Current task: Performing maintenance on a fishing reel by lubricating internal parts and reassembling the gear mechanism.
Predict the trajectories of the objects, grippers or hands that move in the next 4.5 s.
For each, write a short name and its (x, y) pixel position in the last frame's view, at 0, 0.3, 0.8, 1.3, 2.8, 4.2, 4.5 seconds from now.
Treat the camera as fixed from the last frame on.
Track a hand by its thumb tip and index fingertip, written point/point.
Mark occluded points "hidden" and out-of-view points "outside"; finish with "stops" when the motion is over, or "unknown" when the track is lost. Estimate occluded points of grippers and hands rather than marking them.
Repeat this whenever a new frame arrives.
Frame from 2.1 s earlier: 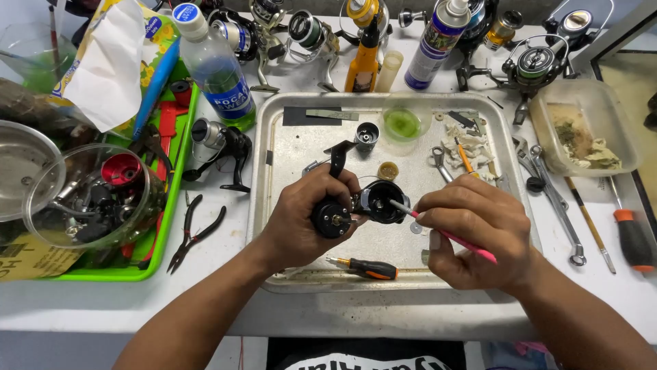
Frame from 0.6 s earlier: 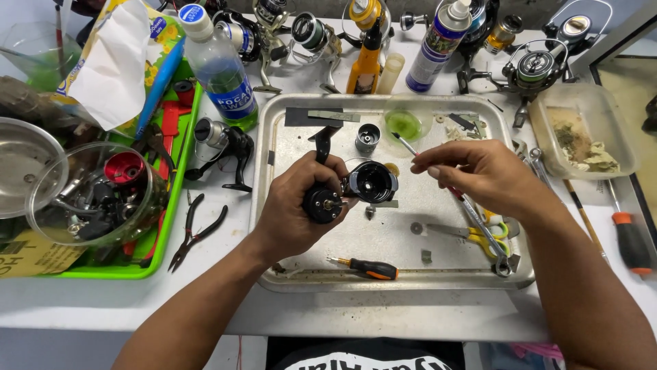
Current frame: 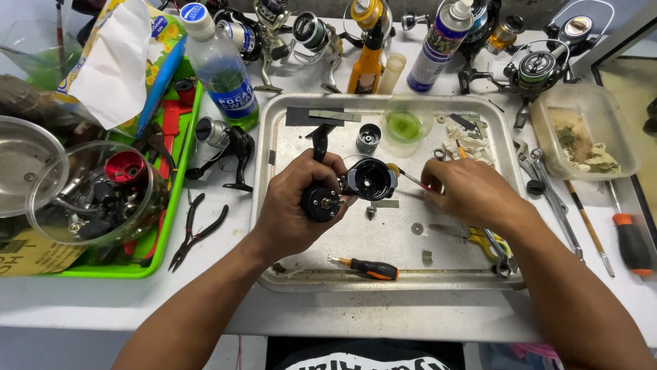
black fishing reel body: (320, 195) (325, 199) (324, 200) (330, 204) (349, 203) (368, 196) (365, 209)
black reel rotor with wire bail: (371, 180) (373, 183) (379, 190) (383, 192) (414, 197) (391, 219) (391, 217)
left hand: (348, 195)/(335, 190) (351, 197)/(339, 195) (357, 203)/(342, 197) (364, 207)/(347, 203) (365, 218)/(361, 183) (368, 223)/(392, 194) (383, 235)/(393, 185)
right hand: (431, 202)/(427, 188) (429, 202)/(426, 188) (406, 212)/(390, 161) (385, 220)/(386, 172) (415, 216)/(424, 161) (395, 204)/(386, 164) (400, 192)/(382, 162)

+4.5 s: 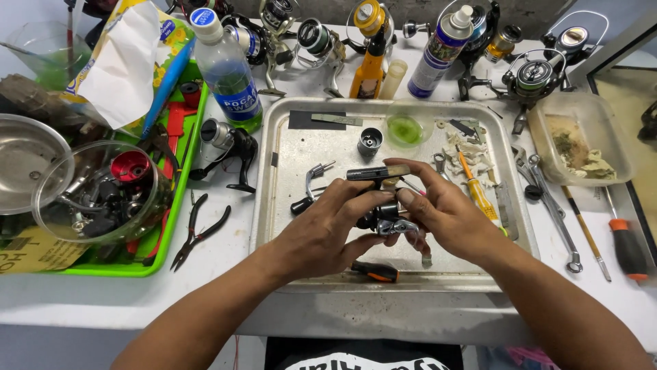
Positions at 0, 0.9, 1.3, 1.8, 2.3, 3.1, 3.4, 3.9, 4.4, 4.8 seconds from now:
black fishing reel body: (368, 211) (367, 212) (363, 210) (349, 199) (348, 199) (302, 160) (310, 162) (312, 163) (321, 170) (321, 170)
black reel rotor with wire bail: (393, 219) (393, 219) (393, 217) (377, 207) (376, 208) (331, 157) (340, 168) (344, 165) (348, 173) (350, 173)
pink-handled brush: (419, 192) (419, 192) (419, 192) (419, 192) (419, 192) (424, 192) (427, 181) (447, 163) (435, 149) (422, 159)
left hand: (385, 236)/(395, 187) (364, 230)/(373, 200) (379, 240)/(384, 184) (363, 221)/(368, 188) (374, 229)/(371, 172) (325, 170)/(321, 143) (327, 181)/(327, 151) (333, 176)/(325, 154) (340, 186)/(340, 163) (341, 185)/(339, 163)
right hand: (402, 194)/(384, 165) (392, 222)/(385, 223) (383, 209)/(394, 234) (390, 238)/(397, 182) (379, 233)/(384, 191) (428, 203)/(431, 196) (430, 192)/(428, 185) (440, 180)/(426, 159) (425, 155)/(421, 151) (408, 168)/(404, 163)

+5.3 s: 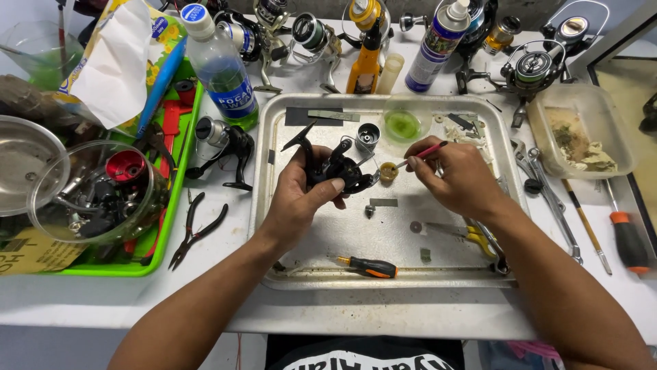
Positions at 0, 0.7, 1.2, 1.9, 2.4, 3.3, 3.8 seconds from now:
black fishing reel body: (319, 170) (328, 181) (331, 186) (336, 192) (342, 200) (342, 202) (345, 206)
black reel rotor with wire bail: (348, 174) (358, 185) (360, 189) (367, 197) (376, 210) (375, 215) (380, 216)
pink-handled brush: (423, 154) (434, 231) (421, 234) (455, 203) (449, 186) (455, 187) (450, 215)
left hand: (341, 184)/(338, 162) (351, 198)/(345, 168) (357, 203)/(351, 172) (362, 213)/(366, 180) (359, 225)/(375, 198) (360, 228)/(373, 196) (363, 231)/(379, 201)
right hand: (412, 163)/(408, 160) (417, 220)/(408, 215) (407, 218)/(396, 218) (433, 205)/(424, 197) (431, 193)/(419, 192) (445, 191)/(431, 188) (421, 214)/(412, 213)

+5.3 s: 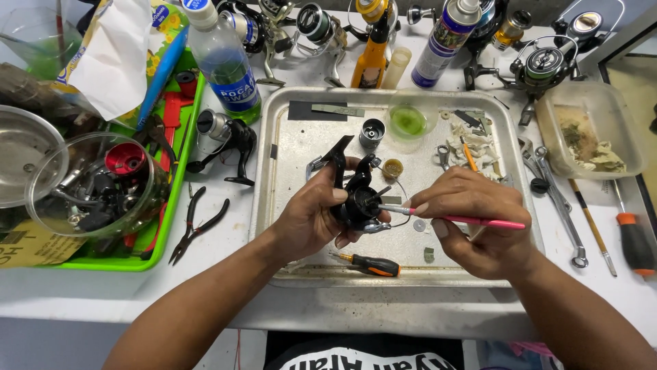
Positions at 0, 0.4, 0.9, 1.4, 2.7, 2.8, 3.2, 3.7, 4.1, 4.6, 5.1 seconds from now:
black fishing reel body: (340, 195) (339, 195) (340, 196) (340, 195) (343, 202) (344, 204) (318, 178) (286, 155) (280, 150) (284, 153) (285, 154)
black reel rotor with wire bail: (362, 203) (363, 203) (365, 205) (364, 204) (365, 218) (365, 221) (342, 186) (320, 152) (315, 145) (320, 150) (320, 149)
pink-handled brush: (452, 218) (451, 226) (455, 219) (449, 221) (457, 226) (454, 230) (515, 145) (426, 152) (430, 181) (424, 188) hidden
left hand: (344, 196)/(358, 174) (343, 195)/(359, 172) (343, 199)/(358, 174) (344, 199)/(361, 174) (344, 211)/(366, 180) (345, 213)/(367, 181) (319, 184)/(336, 152) (303, 165)/(313, 132) (303, 158)/(304, 126) (307, 161)/(307, 130) (306, 159)/(310, 130)
right hand: (434, 216)/(420, 214) (432, 217)/(421, 219) (438, 217)/(426, 210) (430, 217)/(423, 207) (441, 221)/(429, 215) (438, 229)/(425, 221) (503, 147)/(494, 142) (433, 166)/(414, 154) (433, 194)/(429, 168) (427, 202)/(427, 190) (385, 189)/(386, 180)

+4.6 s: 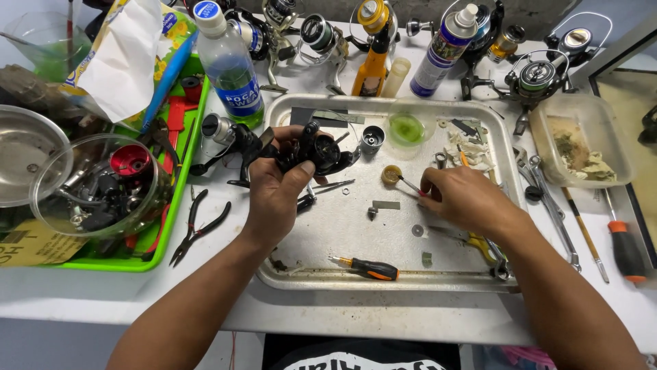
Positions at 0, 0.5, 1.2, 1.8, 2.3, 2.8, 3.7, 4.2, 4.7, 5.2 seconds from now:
black fishing reel body: (289, 155) (290, 157) (291, 161) (335, 195) (338, 200) (335, 197) (336, 199) (334, 196) (341, 197) (350, 202)
black reel rotor with wire bail: (324, 153) (324, 153) (327, 158) (363, 217) (365, 219) (363, 212) (364, 215) (363, 210) (374, 201) (381, 206)
pink-handled brush: (423, 193) hidden hidden hidden (404, 178) stops
small metal nut: (345, 191) (345, 191) hidden hidden hidden (399, 200) (398, 206) (402, 200) (405, 201) hidden
left hand: (311, 164)/(312, 134) (310, 162)/(315, 134) (314, 170)/(319, 141) (342, 218)/(368, 196) (346, 220)/(371, 196) (342, 217)/(365, 189) (344, 218)/(367, 192) (343, 214)/(365, 188) (355, 207)/(371, 177) (366, 214)/(380, 184)
right hand: (426, 207)/(426, 195) (385, 193)/(386, 185) (350, 199)/(358, 193) (388, 208)/(394, 196) (395, 212)/(394, 200) (405, 205)/(402, 193) (399, 210)/(396, 198) (404, 205)/(404, 192) (413, 208)/(408, 196) (387, 209)/(389, 199)

